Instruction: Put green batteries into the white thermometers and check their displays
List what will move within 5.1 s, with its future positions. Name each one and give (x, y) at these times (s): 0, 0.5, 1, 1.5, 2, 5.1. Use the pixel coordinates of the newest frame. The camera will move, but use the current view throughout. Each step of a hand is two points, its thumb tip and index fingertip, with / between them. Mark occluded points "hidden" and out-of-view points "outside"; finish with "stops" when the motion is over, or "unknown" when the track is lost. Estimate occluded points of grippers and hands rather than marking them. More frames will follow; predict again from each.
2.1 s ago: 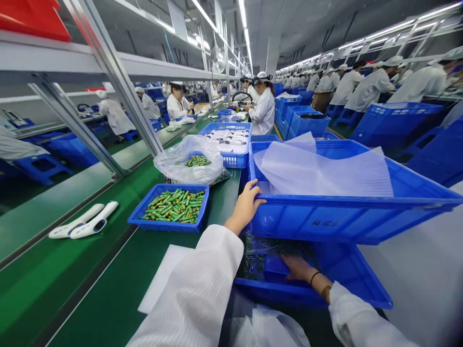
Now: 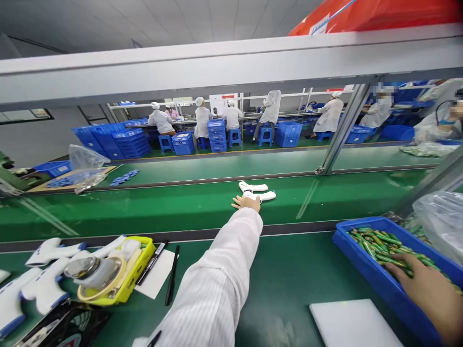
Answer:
white thermometer with blue trim: (260, 196) (255, 183) (221, 217) (229, 223) (231, 224) (258, 249)
white thermometer with blue trim: (252, 187) (252, 187) (252, 187) (252, 187) (252, 187) (175, 195)
pair of green batteries: (396, 264) (372, 261) (333, 257) (257, 249) (259, 247) hidden
left hand: (256, 196)/(246, 194) (248, 187)/(233, 168) (190, 196)/(194, 191) (205, 199)/(207, 201) (213, 200)/(215, 200) (164, 184)/(160, 185)

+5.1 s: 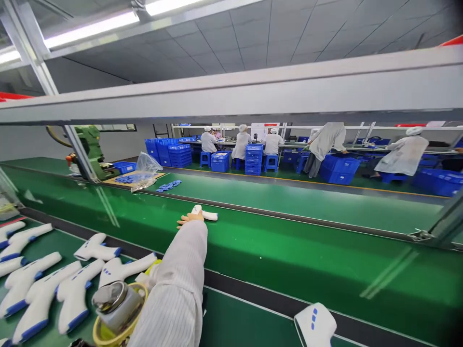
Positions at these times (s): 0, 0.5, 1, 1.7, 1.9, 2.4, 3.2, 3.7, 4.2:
white thermometer with blue trim: (317, 330) (317, 330) (317, 330) (317, 330) (317, 330) (317, 330) (317, 330) (317, 330) outside
white thermometer with blue trim: (205, 214) (236, 182) outside (329, 323) (329, 326) (339, 333) outside (283, 288) (349, 334)
left hand: (204, 206)/(199, 206) (231, 182)/(223, 174) (330, 337)/(302, 271) (305, 292)/(290, 259) (310, 296)/(291, 260) (313, 299)/(313, 275) (317, 307)/(292, 258) (282, 278)/(261, 244) (300, 316)/(288, 288)

